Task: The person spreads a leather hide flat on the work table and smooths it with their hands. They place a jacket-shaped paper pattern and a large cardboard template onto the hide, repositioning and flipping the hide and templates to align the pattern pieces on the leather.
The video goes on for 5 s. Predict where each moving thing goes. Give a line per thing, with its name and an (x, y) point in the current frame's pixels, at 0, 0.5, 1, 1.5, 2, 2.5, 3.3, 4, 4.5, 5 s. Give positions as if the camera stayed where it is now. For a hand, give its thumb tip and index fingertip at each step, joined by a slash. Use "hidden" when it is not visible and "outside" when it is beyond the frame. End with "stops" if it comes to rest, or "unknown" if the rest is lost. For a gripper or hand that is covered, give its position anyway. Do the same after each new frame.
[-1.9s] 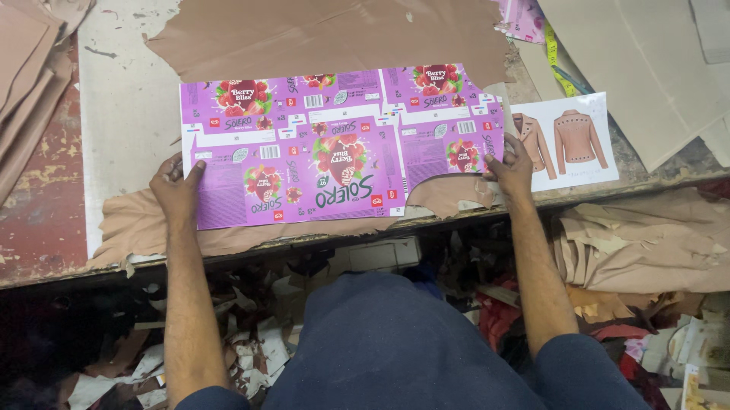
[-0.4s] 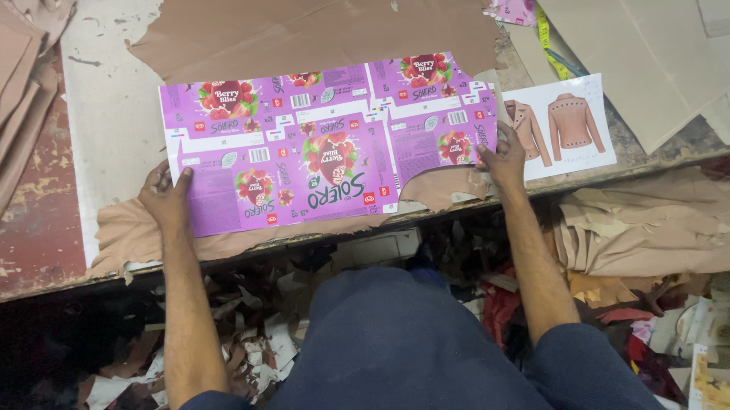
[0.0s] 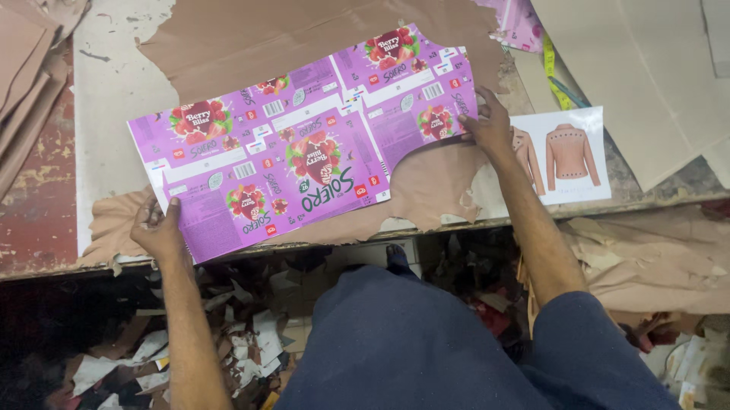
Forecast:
jacket pattern template with purple Solero print and beige reverse: (303, 146) (306, 140) (307, 140) (306, 141) (308, 139) (343, 118) (359, 118) (356, 128) (356, 136) (351, 142)
left hand: (177, 195)/(161, 186) (181, 195)/(163, 185) (183, 193)/(165, 185) (183, 194)/(165, 187) (184, 194)/(164, 188) (228, 200)/(208, 192) (238, 206)/(220, 197) (242, 223)/(235, 218) (244, 232)/(237, 227) (242, 240)/(235, 235)
right hand: (458, 115)/(474, 80) (454, 90)/(451, 74) (463, 87)/(449, 75) (465, 90)/(451, 80) (465, 89)/(452, 79) (481, 55)/(483, 40) (489, 49)/(483, 43) (483, 47)/(475, 40) (481, 55)/(473, 44) (474, 59)/(468, 49)

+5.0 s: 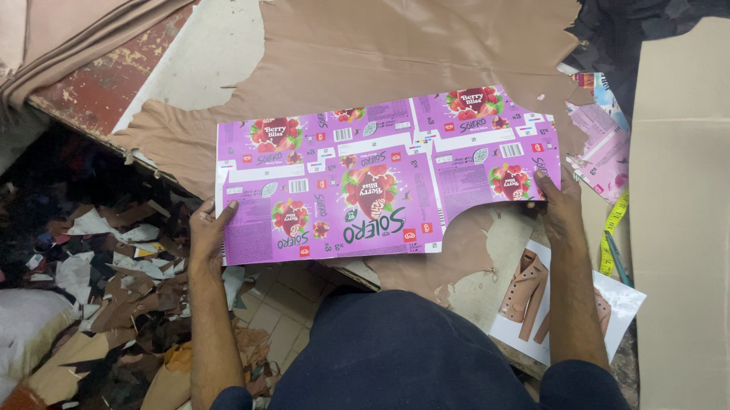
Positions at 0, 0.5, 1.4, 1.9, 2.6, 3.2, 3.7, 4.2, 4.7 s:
jacket pattern template with purple Solero print and beige reverse: (376, 179) (379, 180) (421, 129) (389, 132) (335, 88) (316, 73) (331, 68) (316, 65) (320, 65)
left hand: (235, 203)/(233, 195) (234, 203)/(232, 194) (392, 233)/(396, 211) (327, 243)/(333, 213) (251, 164)/(243, 149) (238, 175)/(233, 156) (262, 152)/(258, 134) (232, 165)/(226, 148) (235, 178)/(235, 157)
right hand: (539, 173)/(540, 161) (539, 175)/(539, 162) (448, 276)/(454, 262) (428, 262)/(439, 237) (333, 211)/(368, 174) (336, 214)/(364, 183) (351, 188)/(379, 155) (332, 184)/(360, 155) (341, 187)/(369, 157)

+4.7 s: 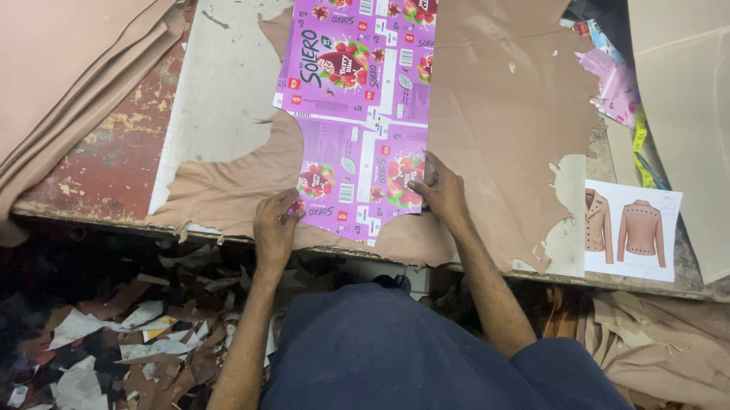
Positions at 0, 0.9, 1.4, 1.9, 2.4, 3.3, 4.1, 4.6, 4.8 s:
jacket pattern template with purple Solero print and beige reverse: (363, 73) (359, 73) (375, 74) (369, 75) (371, 73) (371, 81) (373, 76) (381, 75) (392, 78)
left hand: (302, 213)/(297, 192) (306, 225)/(297, 195) (321, 226)/(316, 196) (311, 225)/(311, 196) (314, 226)/(311, 198) (303, 220)/(299, 199) (291, 205)/(291, 199) (308, 202)/(300, 190) (310, 202)/(303, 189)
right hand: (412, 186)/(426, 150) (410, 185)/(423, 151) (429, 185)/(442, 154) (423, 187)/(437, 157) (424, 186)/(437, 156) (416, 193)/(432, 163) (421, 191)/(430, 160) (425, 192)/(436, 156) (428, 200)/(439, 162)

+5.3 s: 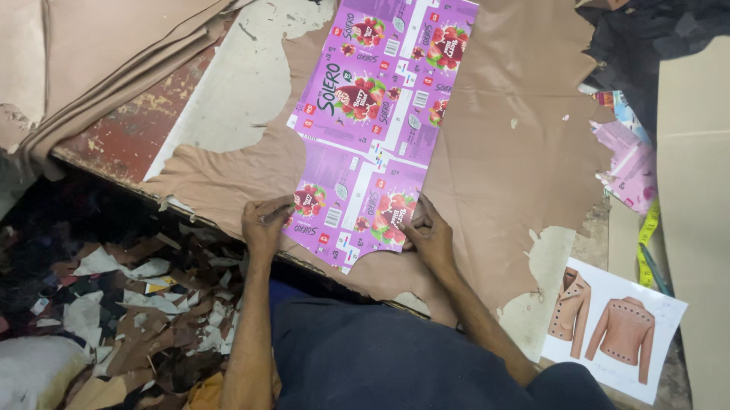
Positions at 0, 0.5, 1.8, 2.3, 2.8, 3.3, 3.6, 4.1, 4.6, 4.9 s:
left hand: (292, 211)/(286, 200) (283, 211)/(287, 199) (287, 208)/(287, 196) (281, 219)/(279, 207) (288, 217)/(284, 202) (314, 316)/(273, 326) (321, 312)/(269, 321) (321, 310)/(276, 320) stops
right hand: (401, 227)/(418, 192) (402, 229)/(418, 193) (396, 238)/(416, 200) (396, 236)/(406, 231) (401, 233)/(419, 196) stops

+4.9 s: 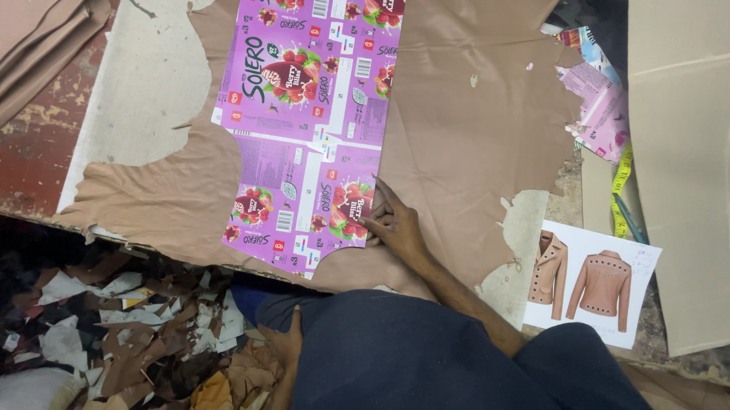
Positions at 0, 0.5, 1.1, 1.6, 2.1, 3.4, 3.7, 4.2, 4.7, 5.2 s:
jacket pattern template with purple Solero print and beige reverse: (313, 85) (311, 85) (311, 86) (311, 91) (389, 74) (319, 58) (393, 78) (427, 105) (454, 115) (438, 130)
left hand: (299, 306)/(255, 326) (299, 309)/(256, 328) (300, 310)/(258, 330) (247, 301)/(244, 288) (295, 224)/(270, 201) (245, 195)/(251, 196) (336, 234)/(336, 225) (337, 242)/(327, 219) (367, 248)/(359, 222) (358, 239)/(350, 217)
right hand: (362, 222)/(377, 177) (362, 222)/(377, 178) (363, 222)/(377, 178) (352, 191)/(353, 168) (386, 178)/(397, 156) (382, 163)/(405, 110) (421, 240)/(440, 202) (439, 262)/(465, 234) (472, 269)/(495, 241) (489, 256)/(493, 233)

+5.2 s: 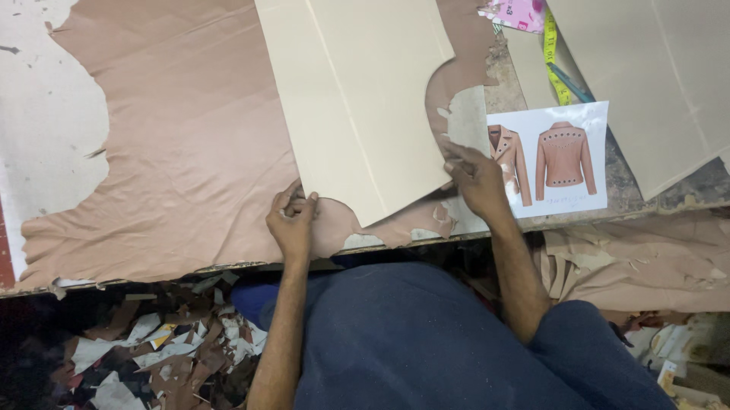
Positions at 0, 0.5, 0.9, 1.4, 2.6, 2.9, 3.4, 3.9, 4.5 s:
jacket pattern template with purple Solero print and beige reverse: (348, 57) (351, 52) (360, 28) (356, 19) (244, 60) (210, 106) (231, 92) outside outside
left hand: (315, 196)/(300, 179) (314, 194)/(302, 179) (316, 193)/(305, 177) (320, 189)/(308, 172) (237, 239)/(223, 233) (231, 268)/(216, 267) (252, 247)/(239, 244) (138, 277)/(94, 301) (79, 239)/(58, 243)
right hand: (444, 165)/(441, 142) (437, 175)/(437, 156) (436, 185)/(442, 160) (439, 182)/(445, 155) (355, 192)/(354, 155) (329, 209)/(319, 166) (338, 183)/(337, 150) (582, 62)/(596, 22) (431, 169)/(421, 153)

